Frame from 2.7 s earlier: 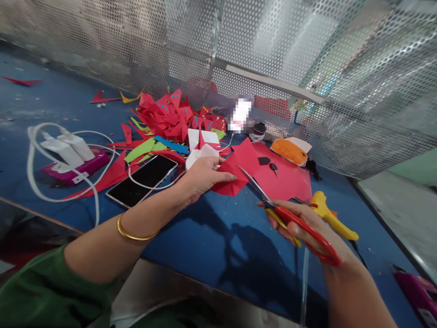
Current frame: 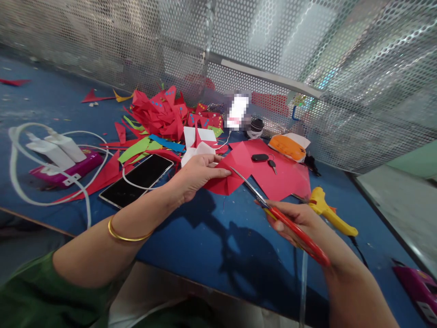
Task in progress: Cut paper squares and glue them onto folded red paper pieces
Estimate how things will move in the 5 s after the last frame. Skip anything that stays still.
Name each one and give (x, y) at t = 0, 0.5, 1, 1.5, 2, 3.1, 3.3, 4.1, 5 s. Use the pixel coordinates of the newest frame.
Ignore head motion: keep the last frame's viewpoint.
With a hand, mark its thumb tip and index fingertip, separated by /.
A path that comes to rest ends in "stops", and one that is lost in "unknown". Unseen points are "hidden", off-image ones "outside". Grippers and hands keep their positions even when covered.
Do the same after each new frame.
folded red paper piece: (229, 171) (230, 172) (230, 170) (228, 164) (245, 192) (224, 237) stops
scissors with red and yellow handles: (274, 212) (275, 213) (277, 211) (289, 208) (259, 204) (259, 197) stops
left hand: (234, 173)/(230, 163) (235, 174)/(231, 163) (232, 173)/(229, 160) (231, 167)/(228, 159) (246, 197)/(245, 188) (221, 225)/(226, 227) (225, 232)/(227, 234) (228, 230)/(226, 235) (226, 230)/(224, 235)
right hand: (267, 223)/(253, 211) (266, 225)/(251, 205) (276, 238)/(258, 204) (282, 222)/(273, 199) (257, 204)/(263, 192) (239, 231)/(236, 232) (240, 231)/(236, 232) (248, 223)/(246, 227) (240, 230)/(243, 232)

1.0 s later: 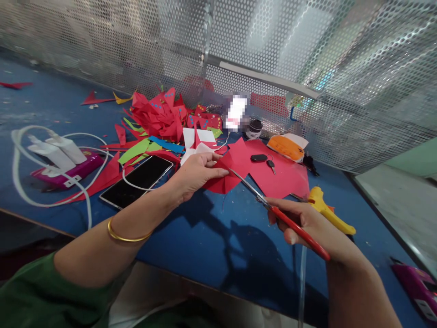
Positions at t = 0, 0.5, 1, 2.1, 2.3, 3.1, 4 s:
folded red paper piece: (229, 170) (226, 164) (243, 192) (223, 236) stops
scissors with red and yellow handles: (274, 210) (287, 207) (257, 203) (258, 196) stops
left hand: (230, 173)/(227, 160) (229, 167)/(226, 159) (244, 197)/(243, 187) (220, 225)/(225, 227) (224, 231)/(227, 234) (227, 230)/(225, 235) (226, 229)/(223, 235)
right hand: (273, 237)/(256, 203) (280, 221)/(271, 198) (256, 204)/(262, 191) (238, 231)/(235, 232) (239, 230)/(235, 232) (247, 222)/(245, 226) (239, 229)/(242, 232)

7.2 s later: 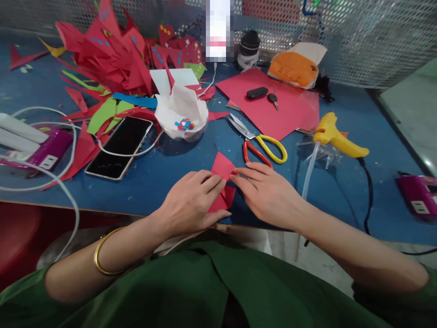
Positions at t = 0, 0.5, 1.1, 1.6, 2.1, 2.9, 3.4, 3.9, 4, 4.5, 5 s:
folded red paper piece: (224, 180) (224, 177) (231, 164) (227, 175) (229, 178) (226, 176) stops
left hand: (231, 213)/(226, 182) (228, 203)/(228, 188) (211, 173)/(217, 170) (216, 185)/(216, 183) (217, 180)/(218, 181) (213, 178)/(215, 180) (212, 177)/(214, 179) (207, 176)/(210, 178) (211, 177)/(212, 178) stops
right hand: (242, 191)/(230, 180) (237, 181)/(237, 180) (246, 185)/(240, 181) (229, 202)/(231, 203) (229, 176)/(227, 179) (228, 175)/(230, 180) (229, 175)/(231, 180) (228, 174)/(234, 181) (227, 175)/(232, 180) stops

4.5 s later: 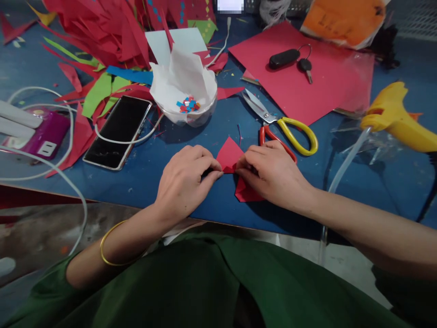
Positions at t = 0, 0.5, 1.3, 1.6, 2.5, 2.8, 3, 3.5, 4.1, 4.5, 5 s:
folded red paper piece: (235, 169) (235, 168) (235, 167) (234, 167) (235, 170) (236, 170) (236, 169) (237, 169) (238, 170) (245, 148) (274, 130)
left hand: (219, 169)/(220, 172) (218, 167)/(219, 171) (220, 167)/(216, 171) (228, 187)/(231, 175) (238, 210)/(231, 176) (238, 212)/(233, 175) (230, 208)/(233, 178) (227, 202)/(231, 171) (227, 168)/(217, 162) (228, 155)/(223, 155) (274, 112)/(261, 120)
right hand: (238, 167)/(241, 173) (239, 166)/(240, 172) (239, 168)/(243, 174) (239, 168)/(244, 174) (259, 181)/(234, 167) (259, 189)/(235, 174) (261, 188)/(233, 175) (259, 187)/(235, 173) (261, 185)/(237, 170) (237, 153)/(245, 121) (269, 113)/(272, 102)

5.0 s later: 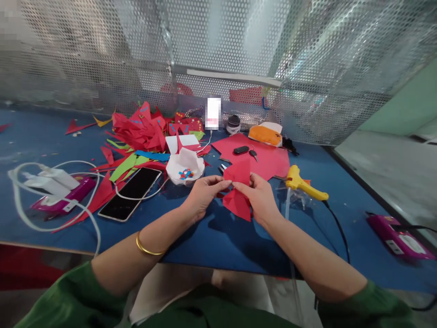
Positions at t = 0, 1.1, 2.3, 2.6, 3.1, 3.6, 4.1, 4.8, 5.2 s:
folded red paper piece: (238, 190) (232, 209) (235, 203) (233, 201) (233, 198) (227, 191) (226, 188) stops
yellow hot glue gun: (303, 185) (303, 185) (303, 185) (303, 185) (299, 179) (278, 174) (252, 167) (255, 190) (253, 190)
left hand: (235, 181)/(231, 184) (229, 199)/(231, 190) (229, 194)/(231, 198) (229, 189)/(230, 193) (229, 188)/(231, 187) (225, 181)/(227, 179) (222, 180)/(224, 178) stops
right hand: (232, 182)/(235, 176) (229, 192)/(235, 200) (235, 184)/(240, 196) (250, 179)/(247, 184) (304, 189)/(304, 186) unknown

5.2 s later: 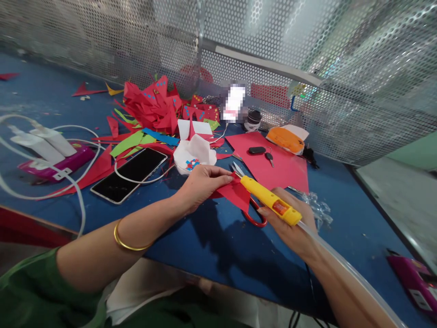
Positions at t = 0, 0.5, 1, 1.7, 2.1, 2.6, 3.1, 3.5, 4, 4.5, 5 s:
folded red paper piece: (236, 191) (236, 192) (236, 193) (237, 191) (237, 192) (236, 192) (237, 192) (237, 191) (239, 196) (240, 201) (244, 201)
yellow hot glue gun: (271, 200) (270, 200) (270, 200) (281, 194) (274, 197) (273, 198) (279, 195) (303, 180) (319, 198) (335, 209) (335, 209)
left hand: (233, 178)/(236, 178) (233, 179)/(237, 178) (234, 179)/(236, 178) (233, 179)/(235, 176) (234, 180)/(237, 177) (234, 180)/(237, 177) (233, 180)/(235, 177) (235, 180)/(235, 178) (238, 185)/(239, 182) (237, 185)/(247, 185) (242, 186)/(244, 192)
right hand: (258, 206)/(270, 211) (257, 204)/(271, 211) (257, 205)/(271, 211) (269, 200)/(267, 204) (260, 203)/(262, 203) (260, 203)/(263, 204) (266, 202)/(267, 203) (291, 183)/(293, 204) (321, 208)/(318, 205) (263, 182)/(255, 187) (254, 189)/(246, 191)

